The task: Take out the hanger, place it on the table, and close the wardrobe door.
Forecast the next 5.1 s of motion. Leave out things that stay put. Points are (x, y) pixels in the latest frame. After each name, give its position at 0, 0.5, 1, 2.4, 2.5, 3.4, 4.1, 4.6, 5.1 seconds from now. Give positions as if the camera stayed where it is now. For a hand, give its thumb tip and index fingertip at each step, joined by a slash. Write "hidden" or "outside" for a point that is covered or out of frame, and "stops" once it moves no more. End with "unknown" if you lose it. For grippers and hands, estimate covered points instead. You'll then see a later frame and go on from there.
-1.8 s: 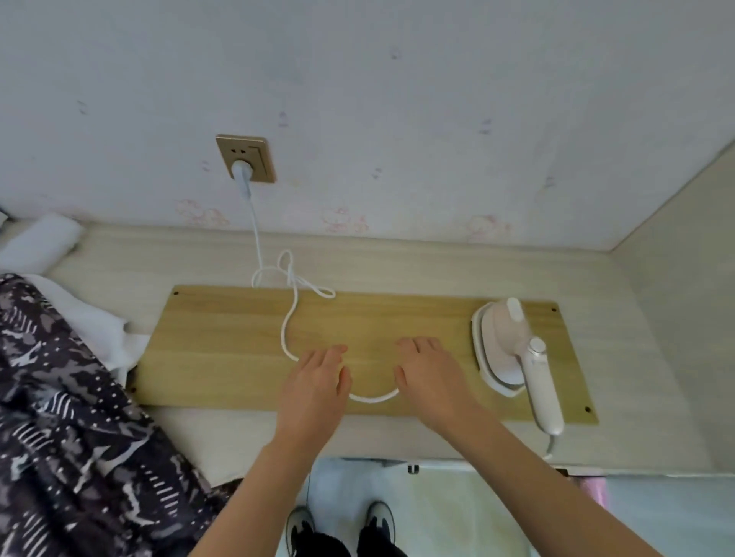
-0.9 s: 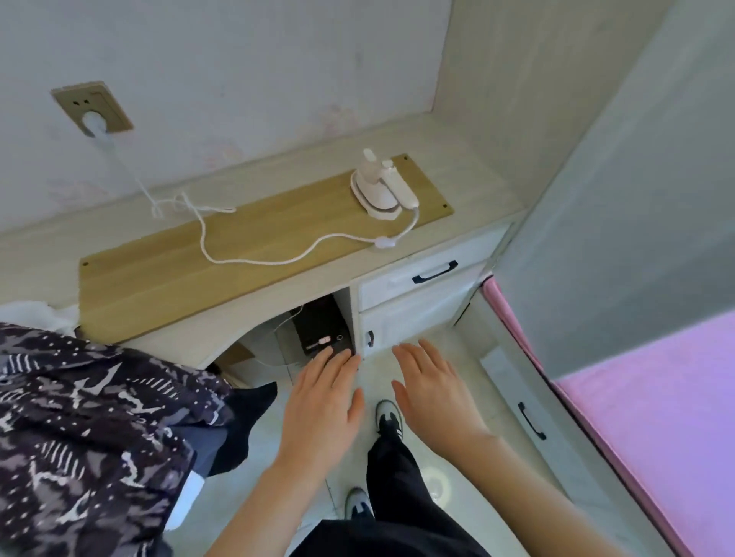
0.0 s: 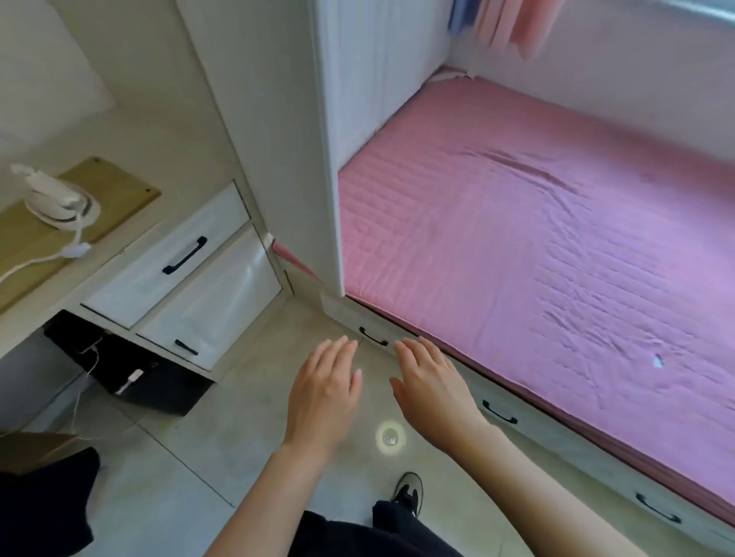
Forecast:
left hand: (356, 368)/(352, 339) (437, 329)/(432, 304) (410, 225)/(408, 204) outside outside outside outside outside outside
right hand: (391, 376)/(396, 339) (471, 328)/(473, 302) (439, 228)/(442, 207) outside outside outside outside outside outside

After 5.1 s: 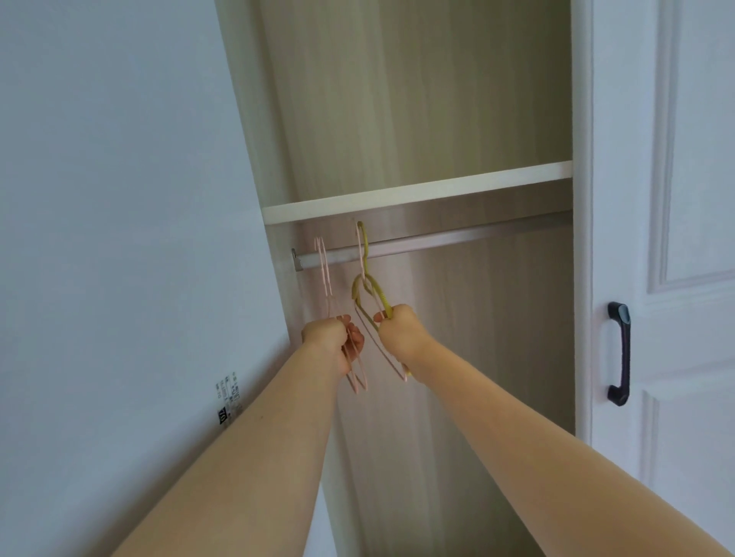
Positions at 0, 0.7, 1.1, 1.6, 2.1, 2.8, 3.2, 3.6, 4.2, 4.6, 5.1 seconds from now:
bunch of pink and yellow hangers: (363, 319) (441, 456) outside hidden hidden hidden hidden hidden hidden hidden outside
left hand: (348, 327)/(354, 322) (405, 458)/(419, 454) outside unknown
right hand: (387, 324)/(377, 320) (478, 458)/(470, 462) outside unknown

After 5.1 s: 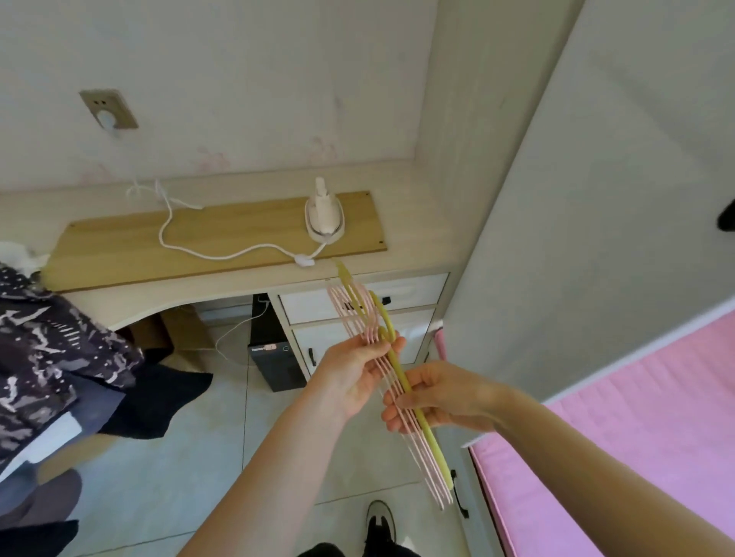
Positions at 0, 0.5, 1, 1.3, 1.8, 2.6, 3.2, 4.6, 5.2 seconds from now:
bunch of pink and yellow hangers: (387, 370) (408, 284) (409, 238) (413, 218) (419, 211) (413, 209) (418, 227) (415, 212) (415, 215)
left hand: (391, 348)/(396, 338) (409, 246)/(416, 236) (407, 188)/(407, 190) (408, 170)/(400, 155) (412, 129)/(422, 141) (377, 173)/(384, 176) (368, 206)/(372, 210) (381, 203)/(389, 190) (417, 251)/(434, 245)
right hand: (395, 403)/(386, 408) (397, 281)/(391, 285) (390, 214)/(386, 218) (401, 205)/(396, 205) (412, 206)/(410, 207) (415, 220)/(415, 219) (422, 226)/(418, 231) (423, 232)/(429, 228) (448, 279)/(464, 267)

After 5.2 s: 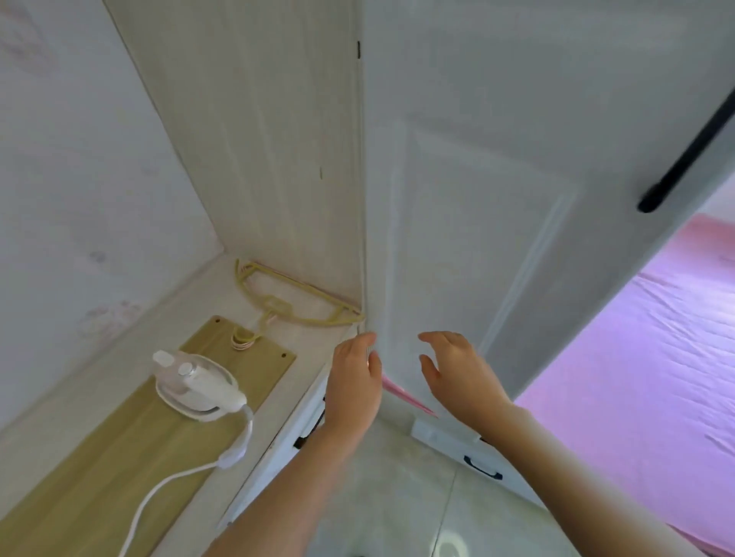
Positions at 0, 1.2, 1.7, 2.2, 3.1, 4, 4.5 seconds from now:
white wardrobe door with black handle: (517, 184) (517, 184) (531, 110) (533, 100) (440, 68) (396, 46) (364, 47)
left hand: (370, 349)/(374, 329) (623, 252)/(604, 208) (619, 199)/(609, 147) (628, 179)/(647, 128) (527, 125)/(548, 85) (454, 84)/(461, 36) (431, 83)/(438, 38)
right hand: (423, 351)/(420, 328) (660, 277)/(658, 234) (658, 233)/(648, 232) (658, 205)/(646, 201) (560, 125)/(558, 110) (484, 90)/(506, 29) (442, 91)/(456, 40)

